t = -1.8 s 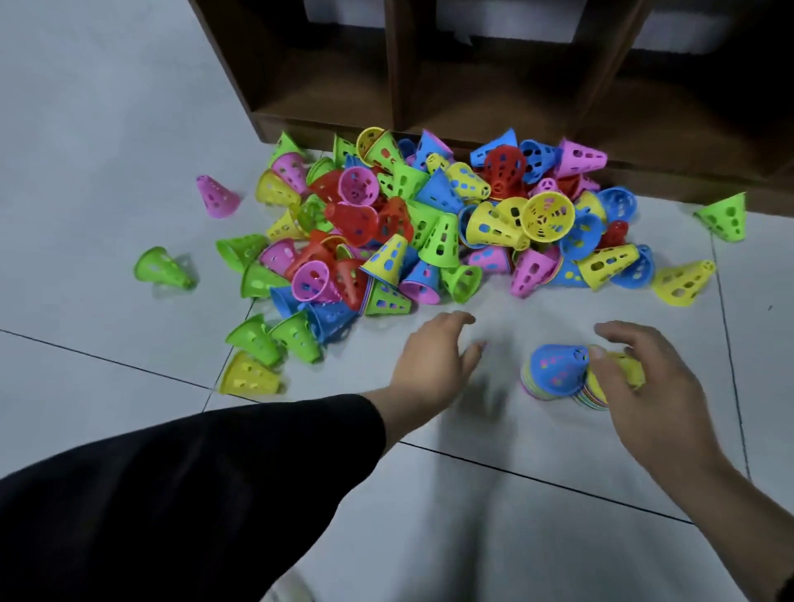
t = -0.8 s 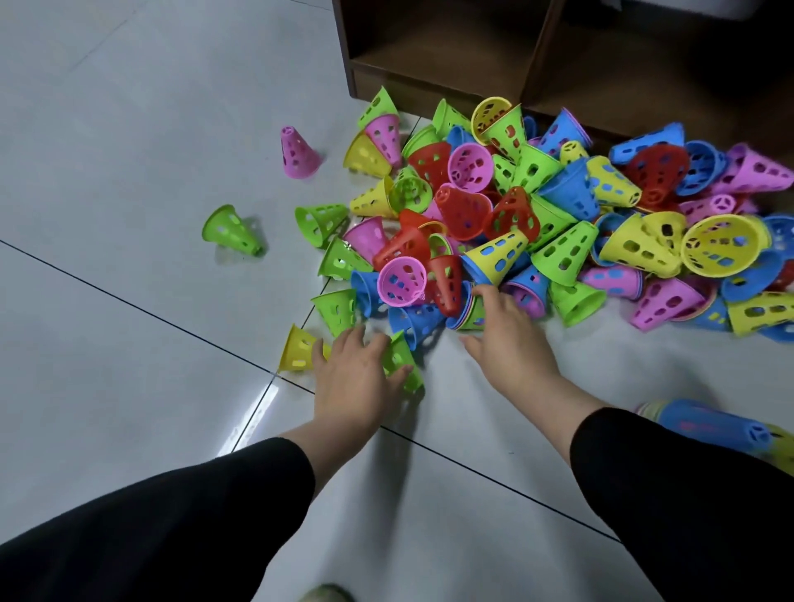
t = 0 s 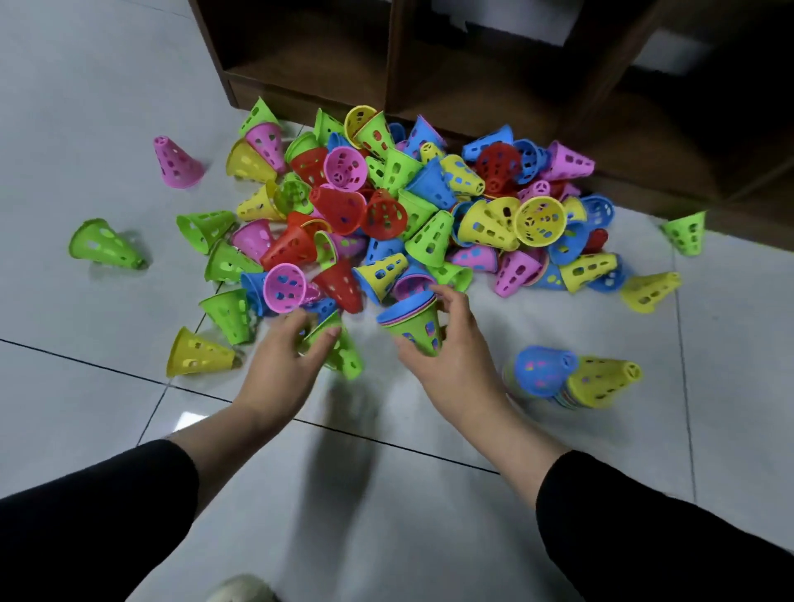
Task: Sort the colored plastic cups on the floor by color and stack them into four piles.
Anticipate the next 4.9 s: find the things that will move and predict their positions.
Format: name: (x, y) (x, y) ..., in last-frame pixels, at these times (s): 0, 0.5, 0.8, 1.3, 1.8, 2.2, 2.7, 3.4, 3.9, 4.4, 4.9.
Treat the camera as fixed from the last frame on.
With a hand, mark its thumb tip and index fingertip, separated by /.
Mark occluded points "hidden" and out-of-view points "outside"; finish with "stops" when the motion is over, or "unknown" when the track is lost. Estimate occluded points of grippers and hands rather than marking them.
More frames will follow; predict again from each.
green perforated cup: (335, 348) (517, 386) (551, 368) (564, 369) (545, 361) (545, 361) (545, 361) (545, 361) hidden hidden hidden
nested cups with green outside: (414, 323) (682, 381) (631, 379) (604, 376) (598, 372) (592, 369) (592, 369) (592, 369) hidden hidden hidden
blue perforated cup: (321, 309) (321, 309) (321, 309) (321, 309) (321, 309) (321, 318) (318, 326) (442, 305) (552, 367) (545, 367) (545, 367)
nested yellow and blue cups: (381, 277) (381, 277) (381, 277) (381, 277) (381, 277) (381, 277) (371, 280) (604, 262) (605, 376) stops
left hand: (338, 328)/(321, 332) (546, 391)/(531, 314) (528, 373)/(584, 309) (557, 376)/(573, 307) (347, 309)/(335, 292) (328, 345)/(305, 299) (307, 342)/(295, 315) (469, 332)/(449, 306) (565, 381)/(559, 346) (554, 340)/(518, 295) (451, 269)/(429, 232)
right hand: (398, 340)/(427, 291) (659, 401)/(686, 339) (630, 400)/(632, 349) (598, 388)/(607, 342) (453, 297)/(458, 282) (373, 275)/(386, 293) (351, 272)/(366, 293) (583, 279)/(589, 283) (609, 394)/(638, 368) (636, 370)/(651, 334) (541, 289)/(552, 245)

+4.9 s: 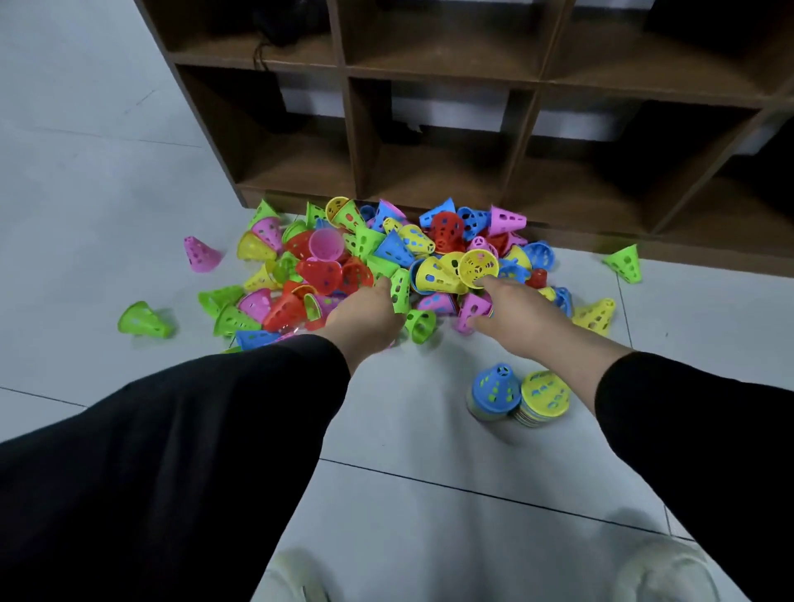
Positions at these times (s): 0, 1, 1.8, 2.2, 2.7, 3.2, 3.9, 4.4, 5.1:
green perforated cup: (399, 290) (411, 296) (402, 311) (408, 308) (443, 308) (495, 390) (495, 390) (495, 390) hidden
nested yellow cups: (438, 277) (480, 257) (560, 373) (548, 387) (548, 388) (548, 388) (548, 388) (548, 388) hidden
green perforated cup: (419, 325) (419, 325) (419, 325) (419, 325) (419, 325) (419, 325) (383, 364) (452, 316) (502, 388)
pink perforated cup: (471, 313) (471, 313) (471, 313) (471, 313) (471, 313) (471, 313) (472, 326) (518, 294) (548, 390)
left hand: (399, 310)/(382, 284) (410, 307)/(397, 291) (398, 337)/(433, 323) (400, 327)/(421, 305) (461, 324)/(448, 292) (510, 401)/(489, 361) (395, 376)/(373, 362) (474, 324)/(444, 286) (510, 405)/(500, 367)
right hand: (470, 319)/(480, 284) (490, 272)/(486, 241) (567, 387)/(558, 359) (552, 401)/(545, 374) (548, 394)/(540, 348) (530, 343)/(524, 329) (476, 314)/(481, 319) (499, 288)/(516, 280) (554, 403)/(547, 369)

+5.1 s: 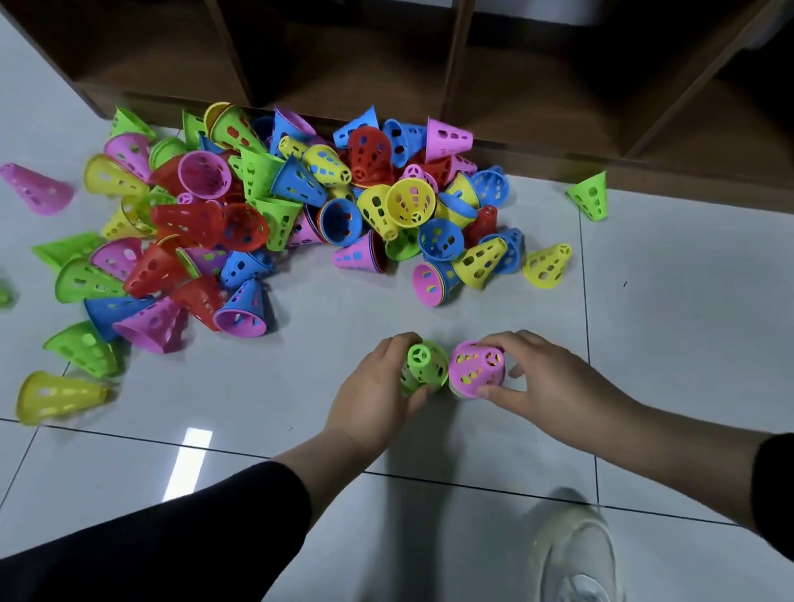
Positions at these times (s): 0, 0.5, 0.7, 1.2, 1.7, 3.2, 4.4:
green perforated cup: (423, 366) (412, 354) (408, 353) (408, 353) (408, 353) hidden hidden
nested cups with blue outside: (435, 282) (435, 282) (435, 282) (447, 268) (444, 285) (410, 352) (410, 352)
yellow perforated cup: (479, 262) (479, 262) (479, 262) (481, 265) (474, 277) (469, 360) (469, 360)
blue perforated cup: (440, 240) (440, 240) (440, 240) (440, 240) (440, 240) (440, 240) (428, 274)
yellow perforated cup: (546, 264) (546, 264) (546, 264) (546, 264) (546, 264) (546, 264) (486, 296)
left hand: (430, 389)/(419, 344) (417, 381)/(407, 325) (370, 357)/(371, 313) (438, 292)/(447, 261) (424, 309)/(429, 270) (424, 274)/(413, 261) (439, 282)/(433, 240)
right hand: (478, 392)/(474, 347) (456, 389)/(463, 333) (486, 301)/(492, 281) (477, 267)/(491, 245) (469, 282)/(486, 265) (550, 288)/(564, 267) (489, 309)/(485, 284)

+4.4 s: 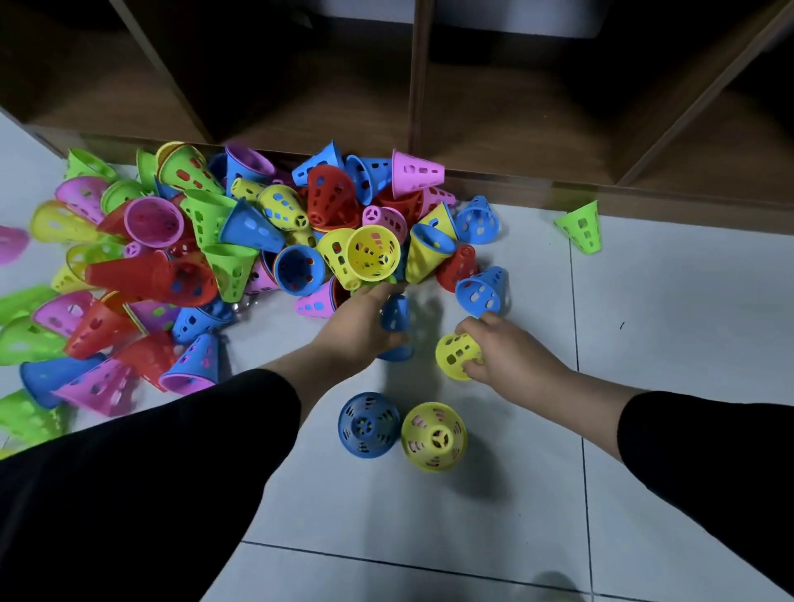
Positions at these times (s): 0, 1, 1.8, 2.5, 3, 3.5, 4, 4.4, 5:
blue perforated cup: (395, 328) (358, 363) (358, 363) hidden hidden hidden hidden hidden hidden
yellow perforated cup: (458, 355) (424, 355) (424, 355) hidden hidden hidden hidden hidden hidden
nested pink and red cups: (321, 300) (345, 299) (308, 331) (383, 350) (378, 358) (378, 358) (378, 358) (378, 358) hidden
blue perforated cup: (483, 292) (479, 296) (454, 339) (444, 361) (444, 361) (444, 361) (444, 361) (444, 361) hidden
yellow perforated cup: (339, 257) (339, 257) (339, 257) (339, 257) (340, 257) (354, 287) (324, 303) (369, 340) (378, 360)
nested yellow and blue cups: (427, 252) (427, 252) (427, 252) (427, 252) (428, 251) (446, 256) (473, 303) (449, 352) (447, 359)
left hand: (406, 338)/(400, 288) (333, 326)/(341, 290) (328, 358)/(296, 331) (382, 365)/(376, 314) (356, 269)/(317, 236) (359, 290)/(335, 265) (339, 280)/(310, 289) (368, 357)/(375, 293) (362, 323)/(346, 300)
right hand: (464, 365)/(461, 335) (464, 273)/(494, 276) (445, 354)/(452, 308) (451, 324)/(451, 304) (430, 268)/(441, 250) (428, 248)/(455, 251) (449, 315)/(459, 277) (454, 371)/(450, 310) (427, 312)/(435, 282)

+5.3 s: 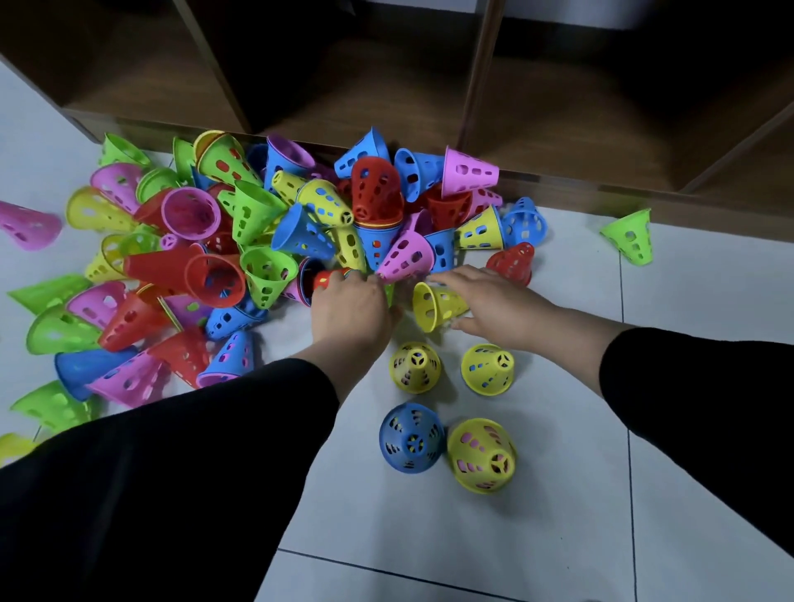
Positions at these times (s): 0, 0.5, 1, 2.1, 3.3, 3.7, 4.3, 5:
green perforated cup: (388, 294) (388, 300) (402, 315) (421, 379) (421, 379) hidden hidden hidden
yellow perforated cup: (438, 305) (443, 297) (529, 398) hidden hidden hidden hidden hidden
red perforated cup: (511, 263) (511, 263) (511, 263) (511, 263) (427, 348) (418, 368) stops
green perforated cup: (630, 236) (630, 236) (630, 236) (632, 231) (506, 366) (489, 370) stops
nested yellow and blue cups: (481, 230) (481, 230) (481, 230) (481, 230) (481, 230) (481, 230) (469, 277) (387, 301)
blue perforated cup: (524, 222) (524, 222) (524, 222) (524, 222) (524, 222) (524, 222) (524, 222) (501, 240)
left hand: (399, 301)/(370, 288) (394, 315)/(371, 284) (393, 304)/(397, 312) (507, 290)/(515, 240) (440, 370)/(427, 321) (425, 347)/(420, 311) (475, 310)/(462, 241) (421, 310)/(385, 268)
right hand: (452, 325)/(431, 274) (449, 322)/(445, 279) (531, 389)/(526, 348) (629, 250)/(648, 206) (510, 390)/(498, 339) (514, 299)/(507, 281) (486, 272)/(480, 262) (511, 264)/(504, 222)

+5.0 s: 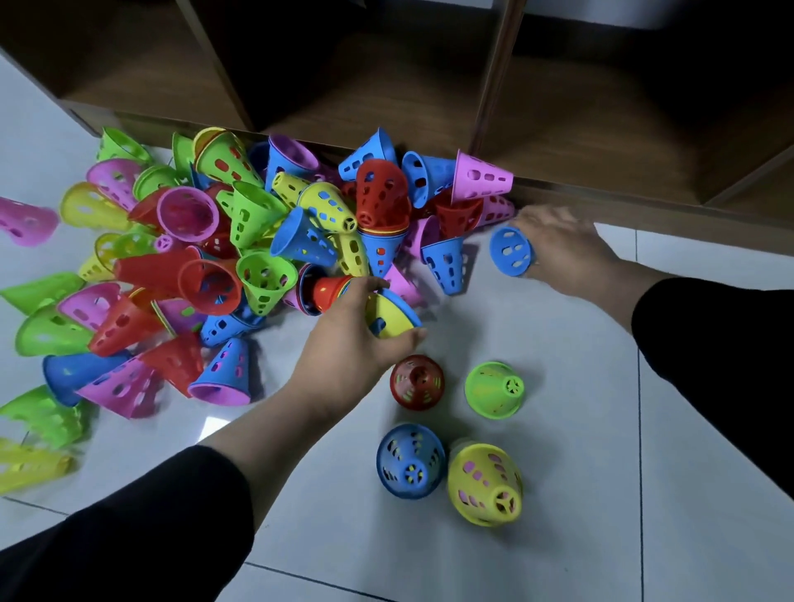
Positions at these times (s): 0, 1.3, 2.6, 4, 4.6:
nested yellow and blue cups: (391, 315) (421, 385) (421, 385) hidden hidden
blue perforated cup: (512, 249) (497, 392) (497, 392) hidden hidden
pink perforated cup: (403, 285) (403, 285) (391, 362) (418, 382) (418, 382)
blue perforated cup: (444, 264) (444, 264) (562, 335) (495, 391) (495, 391)
nested cups with red outside: (330, 293) (330, 293) (330, 293) (343, 302) (346, 337)
red perforated cup: (381, 195) (381, 195) (381, 195) (373, 183) (432, 213)
left hand: (426, 328)/(390, 280) (402, 321)/(400, 268) (415, 397)/(384, 325) (340, 274)/(336, 299) (341, 319)/(348, 335)
right hand: (522, 275)/(516, 231) (476, 304)/(483, 248) (540, 367)/(559, 316) (341, 188)/(406, 172) (416, 246)/(432, 187)

